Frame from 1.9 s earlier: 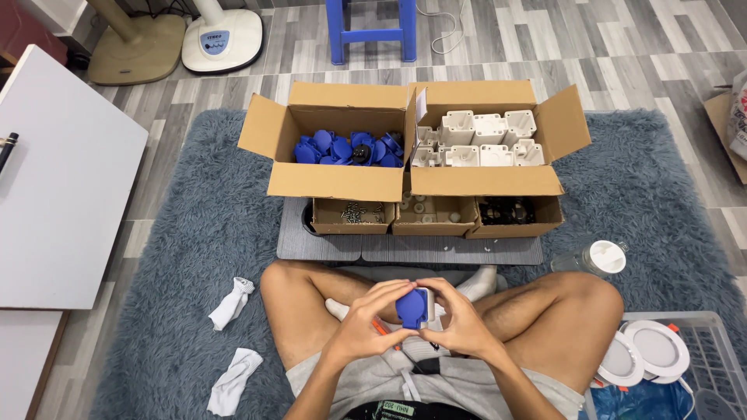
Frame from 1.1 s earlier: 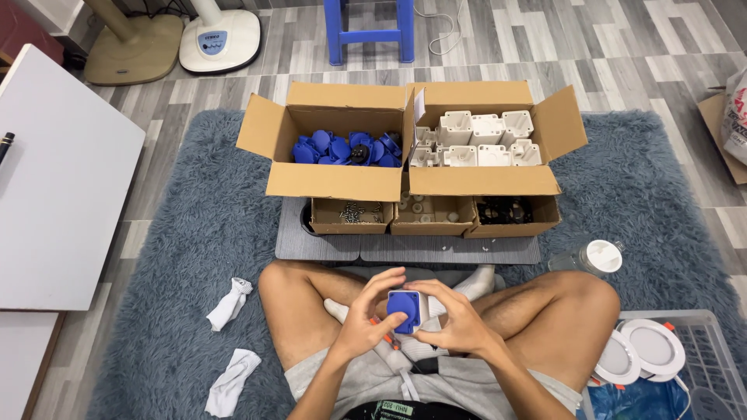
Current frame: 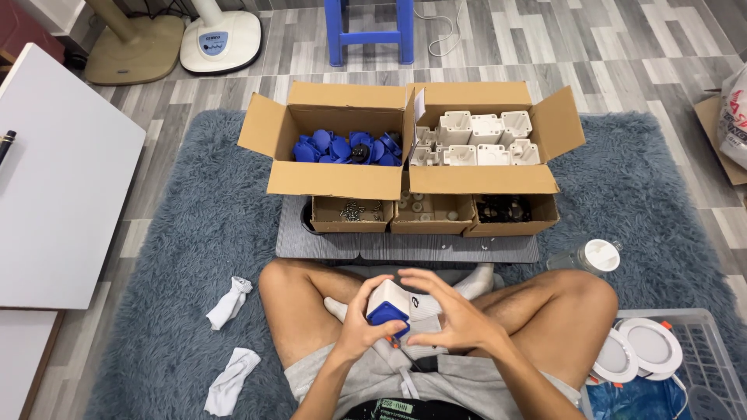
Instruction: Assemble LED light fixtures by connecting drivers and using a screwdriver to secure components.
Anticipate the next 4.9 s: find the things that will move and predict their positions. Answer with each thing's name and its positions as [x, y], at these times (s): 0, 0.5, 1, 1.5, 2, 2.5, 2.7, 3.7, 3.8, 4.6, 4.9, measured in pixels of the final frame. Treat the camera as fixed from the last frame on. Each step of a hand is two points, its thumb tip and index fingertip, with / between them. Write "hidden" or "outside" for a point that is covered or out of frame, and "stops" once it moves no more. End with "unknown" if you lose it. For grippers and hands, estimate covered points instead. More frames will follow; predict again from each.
white socket box with blue cover: [389, 308] [382, 310] [379, 312] [376, 309] [374, 304] [380, 305] [385, 307] [389, 288] [385, 283] [397, 252] [396, 250]
orange-handled screwdriver: [389, 337] [389, 337] [389, 337] [389, 337] [389, 337] [389, 337] [389, 337] [389, 337] [389, 337] [412, 333] [451, 296]
small white plastic cable gland: hidden hidden hidden hidden [414, 289] [404, 305] [407, 307] [410, 283] [405, 277] hidden hidden
left hand: [402, 330]/[391, 279] [388, 320]/[384, 284] [372, 309]/[383, 289] [367, 306]/[377, 285] [368, 304]/[372, 282] [377, 306]/[375, 282] [383, 308]/[379, 281] [397, 290]/[383, 264] [382, 276]/[385, 264] [409, 265]/[396, 236] [411, 263]/[393, 236]
right hand: [410, 343]/[402, 282] [423, 225]/[420, 216] [408, 213]/[420, 222] [422, 210]/[418, 202] [418, 300]/[419, 293] [410, 321]/[404, 308] [412, 321]/[408, 310] [405, 304]/[401, 297] [391, 322]/[395, 305] [409, 341]/[403, 321] [449, 297]/[452, 264]

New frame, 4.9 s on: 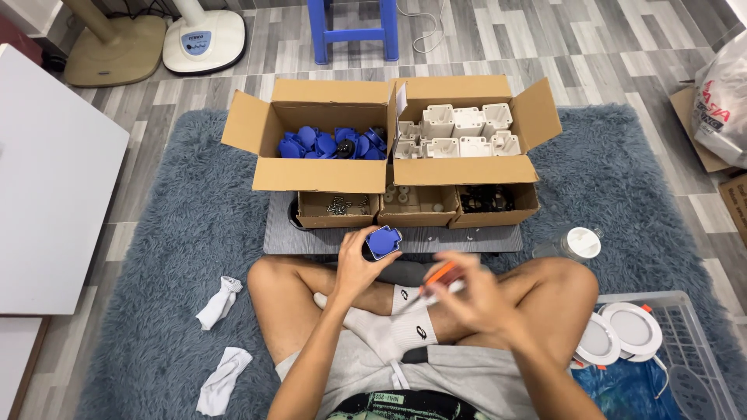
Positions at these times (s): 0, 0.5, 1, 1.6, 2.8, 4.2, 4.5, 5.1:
orange-handled screwdriver: [433, 282] [400, 206] [381, 201] [433, 206] [456, 225] [405, 187] [391, 190] [386, 192]
small metal screw: hidden hidden hidden [344, 214] [386, 266] [389, 231] [386, 236] [383, 237]
left hand: [398, 256]/[380, 229] [397, 254]/[377, 230] [388, 256]/[364, 227] [352, 223]/[346, 201] [392, 269]/[392, 256] [389, 259]/[383, 234] stops
right hand: [434, 287]/[437, 254] [401, 209]/[419, 190] [378, 206]/[389, 189] [453, 201]/[481, 180] [467, 222]/[501, 170] [408, 192]/[411, 150] [395, 193]/[384, 152] [383, 199]/[364, 159]

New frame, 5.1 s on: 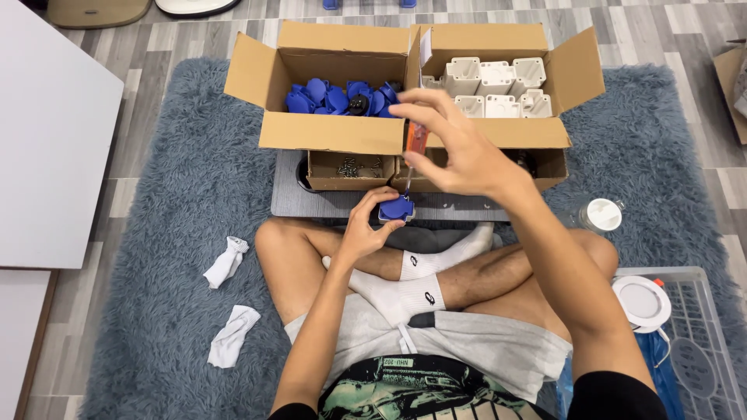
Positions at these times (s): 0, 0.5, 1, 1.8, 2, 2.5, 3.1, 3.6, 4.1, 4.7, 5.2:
orange-handled screwdriver: [414, 147] [416, 151] [416, 155] [413, 157] [408, 156] [413, 163] stops
right hand: [407, 155]/[389, 108] [394, 158]/[390, 105] [422, 159]/[385, 111] [420, 163]/[383, 113] [397, 163]/[382, 119] [434, 164]/[379, 113] [379, 171]/[373, 128] [408, 167]/[378, 121] [418, 168]/[375, 119] [390, 167]/[379, 121] [405, 172]/[385, 129]

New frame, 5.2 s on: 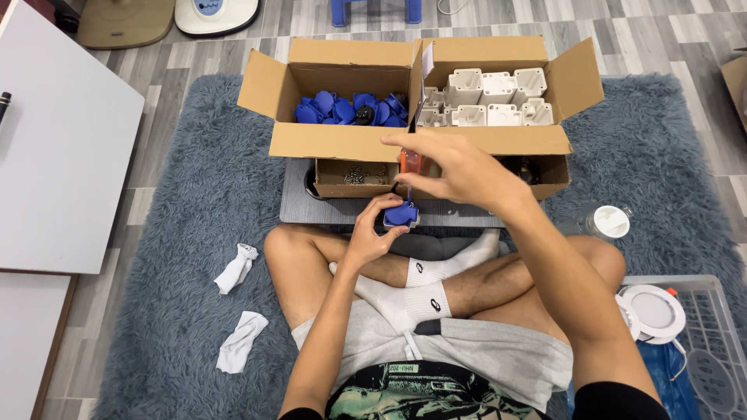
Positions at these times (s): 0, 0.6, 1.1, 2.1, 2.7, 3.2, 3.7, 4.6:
orange-handled screwdriver: [410, 170] [410, 172] [422, 171] [415, 172] [444, 159] [452, 157] [457, 155] [470, 160]
left hand: [409, 228]/[402, 203] [409, 228]/[402, 203] [411, 227]/[401, 202] [415, 225]/[399, 199] [385, 199]/[369, 180] [370, 175]/[371, 165] [362, 168]/[367, 164] [376, 176]/[379, 172]
right hand: [405, 180]/[386, 139] [408, 185]/[390, 142] [412, 176]/[417, 135] [409, 176]/[418, 153] [450, 154]/[471, 130] [474, 149]/[496, 127] [480, 148]/[506, 126] [498, 154]/[523, 131]

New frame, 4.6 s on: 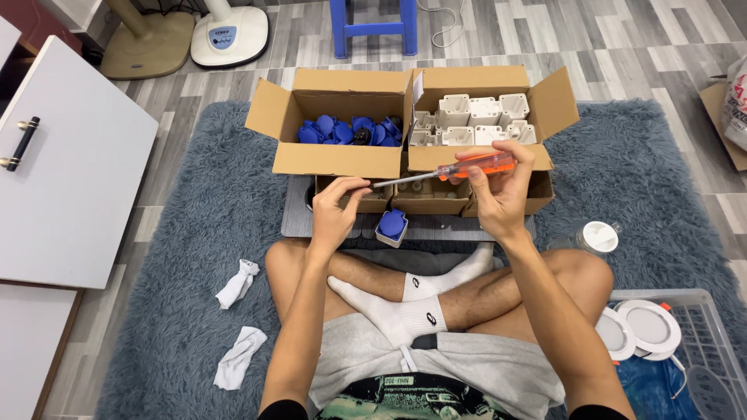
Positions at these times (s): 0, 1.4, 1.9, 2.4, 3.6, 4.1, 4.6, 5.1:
orange-handled screwdriver: [452, 171] [421, 173] [395, 178] [398, 179] [400, 177] [398, 179] stops
small metal screw: [370, 187] [392, 212] [383, 220] [384, 223] hidden hidden hidden hidden
left hand: [368, 188]/[371, 185] [401, 243]/[390, 213] stops
right hand: [477, 166]/[498, 145] [426, 173]/[432, 133] [394, 181]/[386, 139] [384, 180]/[378, 138] [393, 188]/[379, 149] [385, 181]/[372, 137] [390, 190]/[375, 148] [405, 192]/[368, 139]

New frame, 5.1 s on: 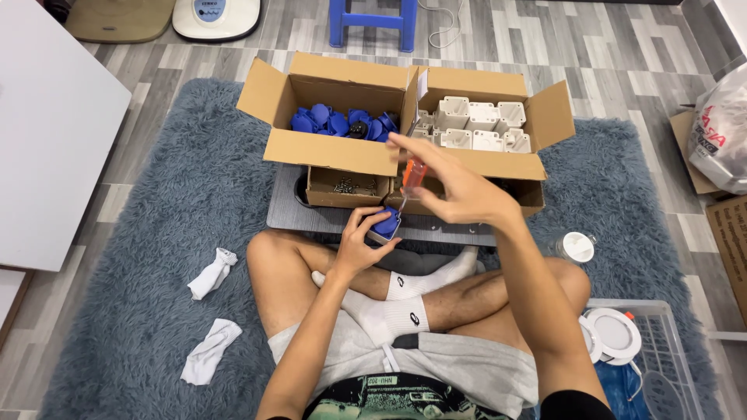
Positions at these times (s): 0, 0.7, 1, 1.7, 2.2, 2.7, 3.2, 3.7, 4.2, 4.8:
right hand: [418, 191]/[389, 134] [386, 184]/[401, 138] [421, 188]/[392, 133] [388, 188]/[391, 137] [406, 187]/[399, 145] [395, 191]/[386, 149] [405, 193]/[397, 147] [413, 172]/[420, 131] [409, 179]/[416, 158] [404, 187]/[415, 167]

